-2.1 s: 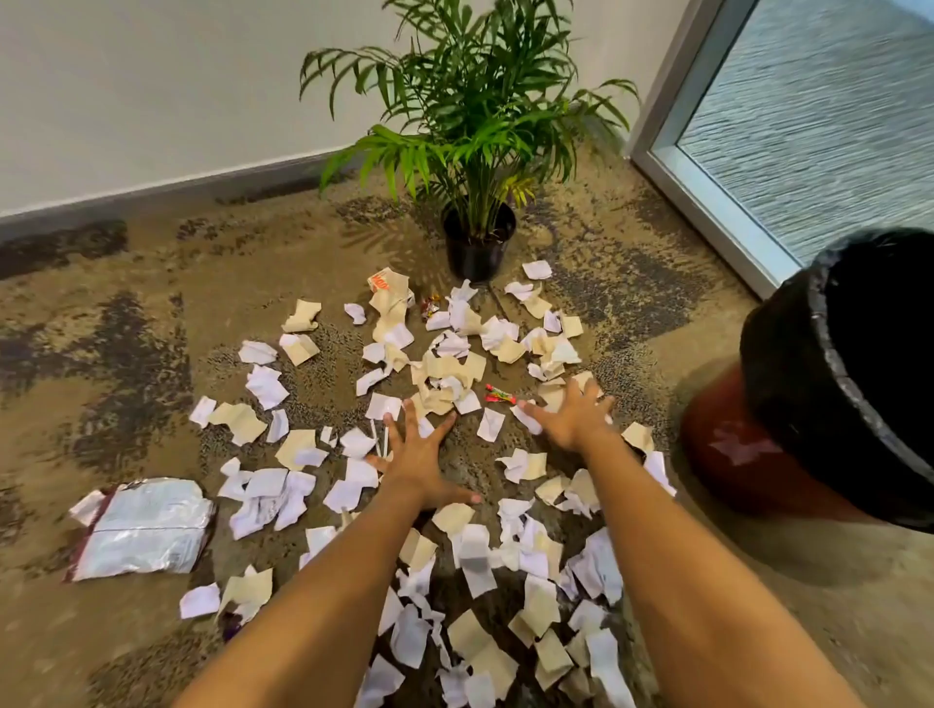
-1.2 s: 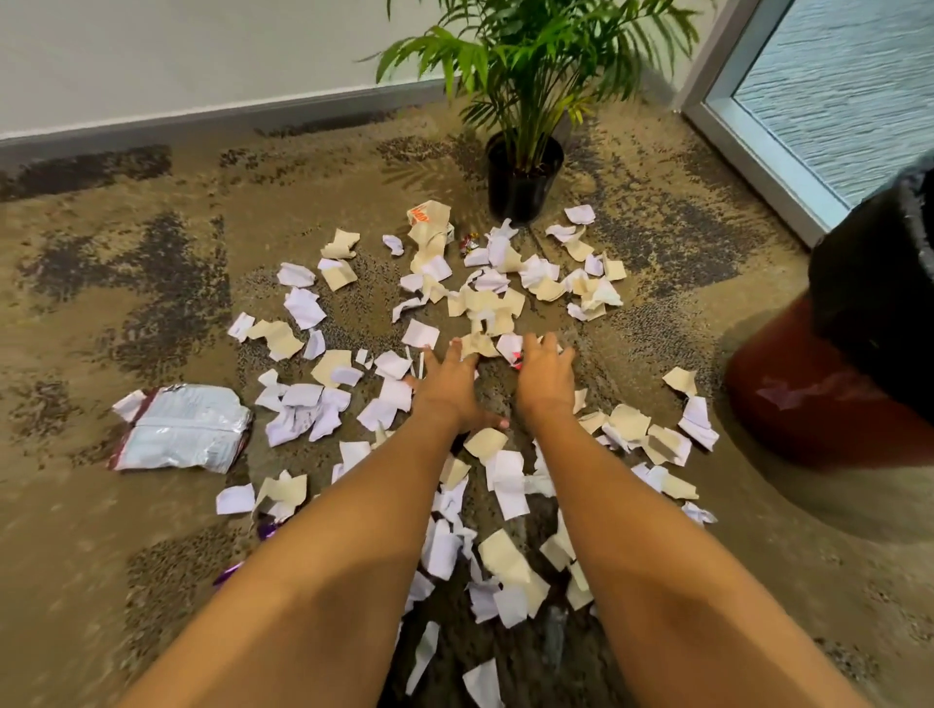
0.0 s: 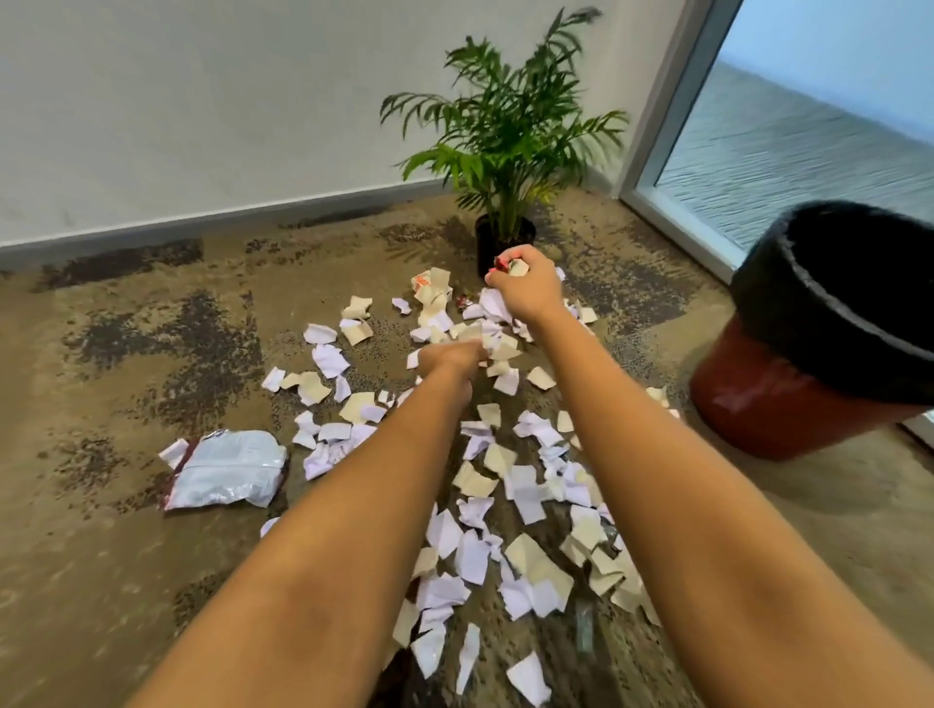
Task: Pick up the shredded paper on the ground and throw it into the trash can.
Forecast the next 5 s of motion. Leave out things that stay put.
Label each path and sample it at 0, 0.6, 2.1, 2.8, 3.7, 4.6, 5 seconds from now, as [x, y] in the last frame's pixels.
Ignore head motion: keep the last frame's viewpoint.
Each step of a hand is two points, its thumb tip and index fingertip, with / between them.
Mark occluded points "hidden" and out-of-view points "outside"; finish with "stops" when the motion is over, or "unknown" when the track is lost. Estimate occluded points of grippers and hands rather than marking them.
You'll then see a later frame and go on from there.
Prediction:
paper scraps with red wrapper: [511, 269] [825, 178] hidden hidden hidden hidden hidden
handful of paper scraps: [482, 345] [695, 219] hidden hidden hidden hidden hidden
handful of paper scraps: [626, 435] [626, 435] [626, 435] [594, 432] [616, 348] [870, 285] outside
handful of paper scraps: hidden [578, 430] [578, 430] [582, 444] [567, 398] outside outside
left hand: [493, 356]/[481, 352] [726, 242]/[725, 225] [564, 407]/[532, 366] [551, 450]/[567, 433] [546, 417]/[543, 405] [854, 280]/[856, 264] [905, 270]/[904, 248]
right hand: [498, 273]/[504, 264] [834, 160]/[862, 146] [611, 383]/[647, 369] [589, 420]/[623, 405] [594, 353]/[582, 343] [871, 252]/[916, 232] outside

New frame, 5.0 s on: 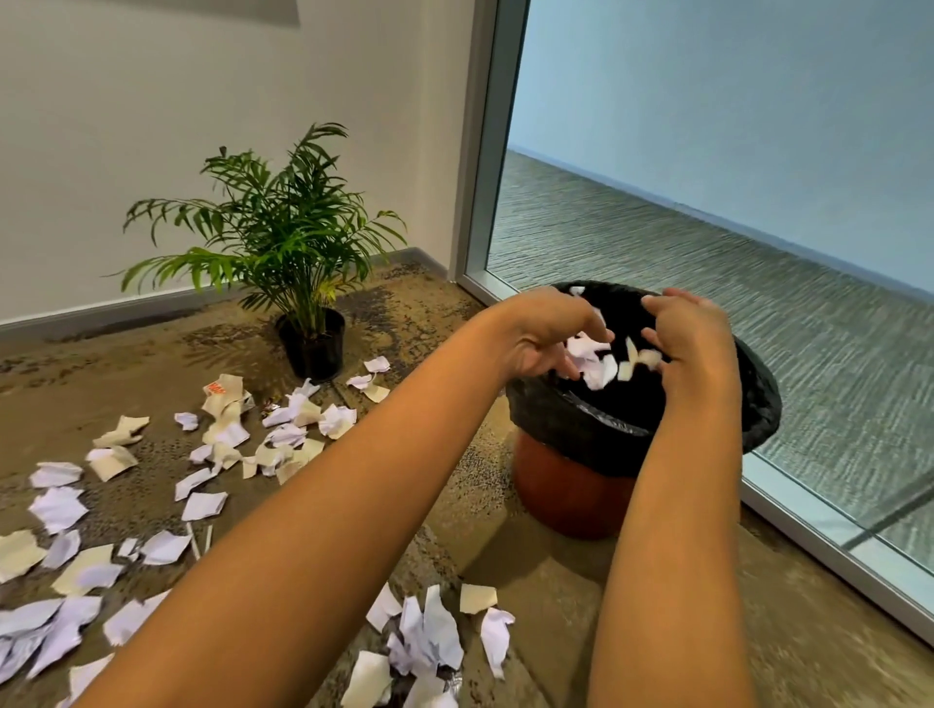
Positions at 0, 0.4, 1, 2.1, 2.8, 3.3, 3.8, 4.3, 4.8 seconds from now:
handful of paper scraps: [373, 581] [373, 581] [373, 581] [274, 625] [263, 555] [453, 328] [610, 343] [605, 350] hidden
handful of paper scraps: hidden hidden [266, 612] [204, 652] [211, 540] [360, 401] [488, 355] [575, 364] hidden
left hand: [593, 350]/[598, 328] [515, 348]/[534, 333] [312, 499]/[324, 492] [220, 635]/[249, 590] [239, 539]/[245, 511] [366, 396]/[362, 372] [495, 349]/[488, 316] [609, 319]/[568, 295] [494, 348]/[495, 334]
right hand: [642, 301]/[654, 289] [581, 286]/[579, 269] [371, 487]/[371, 472] [271, 603]/[292, 563] [280, 522]/[268, 529] [444, 295]/[444, 293] [590, 300]/[608, 298] [633, 285]/[633, 296] [525, 283]/[529, 278]

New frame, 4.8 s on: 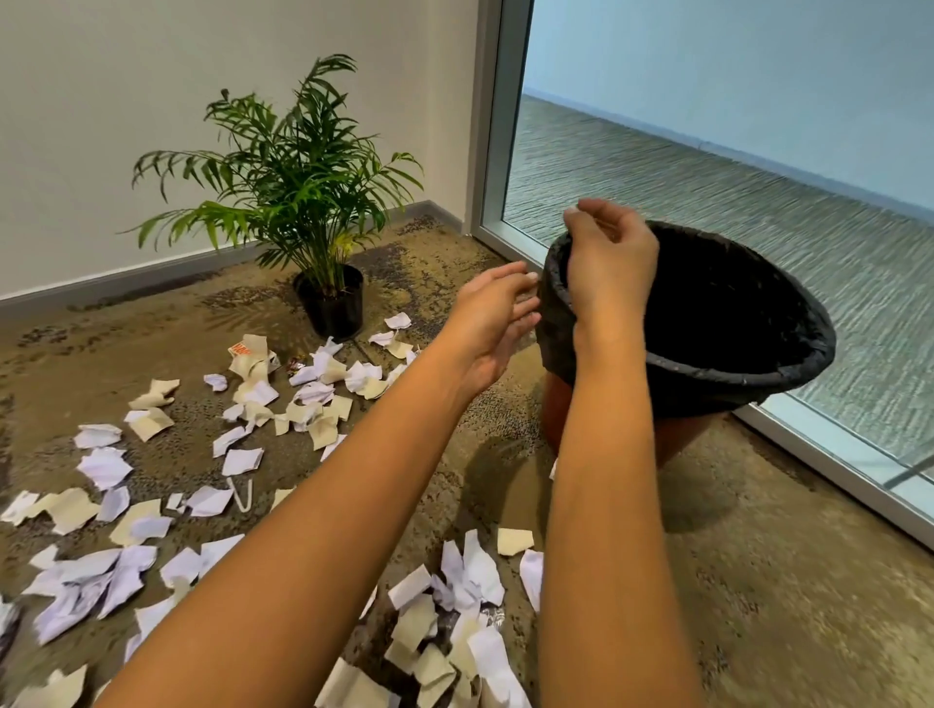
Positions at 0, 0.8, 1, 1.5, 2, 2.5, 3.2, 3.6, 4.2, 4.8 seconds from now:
handful of white paper scraps: [471, 572] [471, 572] [471, 572] [471, 572] [471, 572] [433, 583] [408, 534] [450, 470] [645, 255] hidden
handful of paper scraps: [413, 606] [413, 606] [413, 606] [413, 606] [425, 614] [382, 573] [352, 472] [399, 401] [555, 281] hidden
left hand: [529, 288]/[528, 275] [376, 422]/[384, 415] [371, 428]/[382, 418] [424, 493]/[430, 488] [435, 650]/[462, 571] [374, 581]/[388, 561] [356, 485]/[360, 472] [407, 404]/[406, 397] [556, 288]/[564, 275] [609, 281]/[600, 253]
right hand: [562, 214]/[567, 208] [492, 476]/[514, 453] [502, 478]/[531, 460] [501, 475]/[506, 480] [545, 537]/[552, 534] [417, 521]/[484, 520] [399, 544]/[422, 519] [434, 452]/[432, 454] [643, 228]/[648, 229] [698, 242]/[673, 257]

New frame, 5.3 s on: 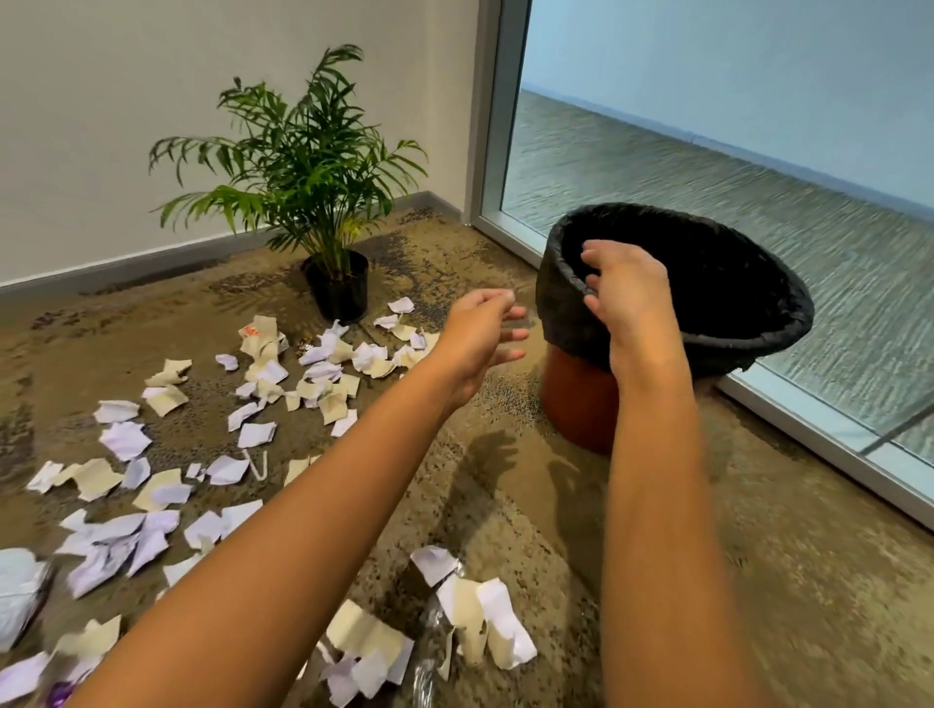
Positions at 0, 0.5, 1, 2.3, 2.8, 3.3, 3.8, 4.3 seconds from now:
handful of beige paper scraps: [485, 616] [485, 616] [479, 631] [422, 491] [441, 430] [437, 409] [539, 223] [657, 266]
clear plastic wrapper with paper scrap: [438, 565] [438, 565] [452, 606] [403, 538] [433, 537] [432, 537] [509, 369] [624, 230]
left hand: [509, 297]/[516, 299] [450, 543]/[467, 506] [442, 652]/[465, 577] [376, 542]/[386, 524] [435, 565]/[424, 541] [412, 541]/[422, 536] [499, 385]/[506, 371] [627, 265]/[634, 243]
right hand: [584, 249]/[575, 245] [495, 545]/[495, 553] [462, 591]/[487, 596] [422, 491]/[417, 493] [439, 432]/[436, 431] [437, 404]/[431, 403] [537, 227]/[525, 226] [669, 247]/[680, 250]

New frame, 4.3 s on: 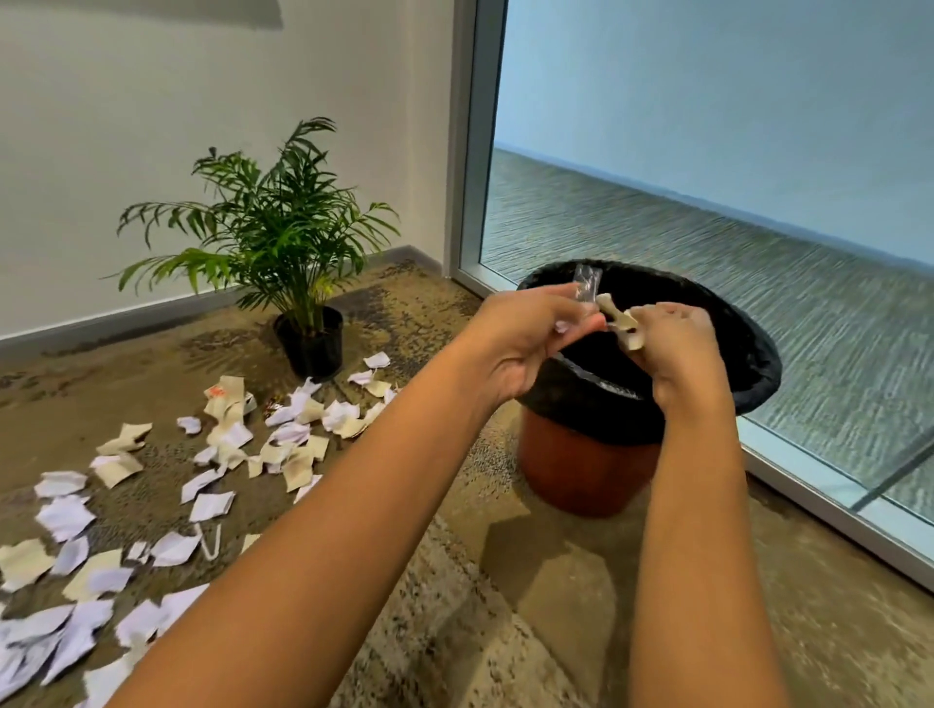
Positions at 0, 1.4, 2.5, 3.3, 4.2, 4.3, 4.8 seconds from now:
pile of white and beige paper scraps: outside outside outside [241, 651] [205, 679] [220, 649] [248, 606]
left hand: [587, 326]/[593, 304] [373, 452]/[357, 419] outside [243, 651]/[289, 602] outside outside outside
right hand: [632, 305]/[644, 306] [376, 361]/[372, 368] [295, 491]/[284, 488] [268, 518]/[262, 515] outside outside [207, 685]/[198, 639]

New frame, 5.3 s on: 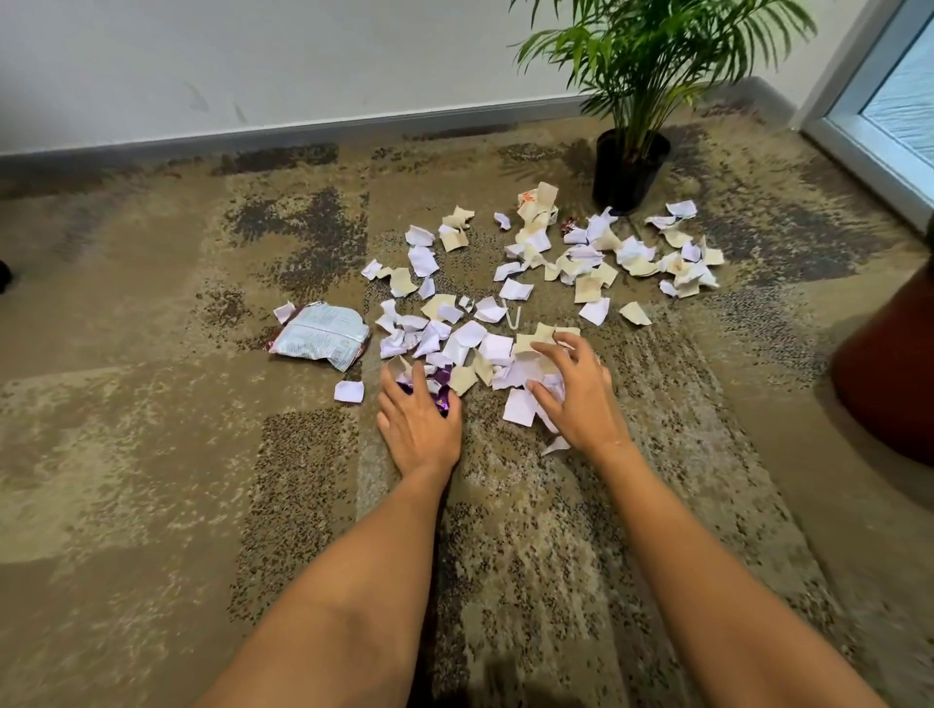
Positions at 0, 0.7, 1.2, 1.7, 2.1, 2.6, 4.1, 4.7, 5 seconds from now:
purple snack wrapper: [432, 388] [417, 348] [442, 372] [435, 359] [435, 339] [465, 307] outside outside hidden
pile of white and beige paper scraps: [540, 377] [553, 386] [547, 389] [568, 380] [650, 353] [623, 378] outside hidden hidden
left hand: [451, 391]/[412, 366] [427, 355]/[406, 355] [451, 379]/[428, 360] [437, 371]/[423, 365] [442, 331]/[442, 336] [471, 298]/[478, 306] outside outside outside
right hand: [528, 381]/[536, 347] [542, 403]/[609, 372] [534, 420]/[578, 387] [589, 404]/[590, 381] [649, 370]/[651, 348] [629, 399]/[632, 377] outside outside outside

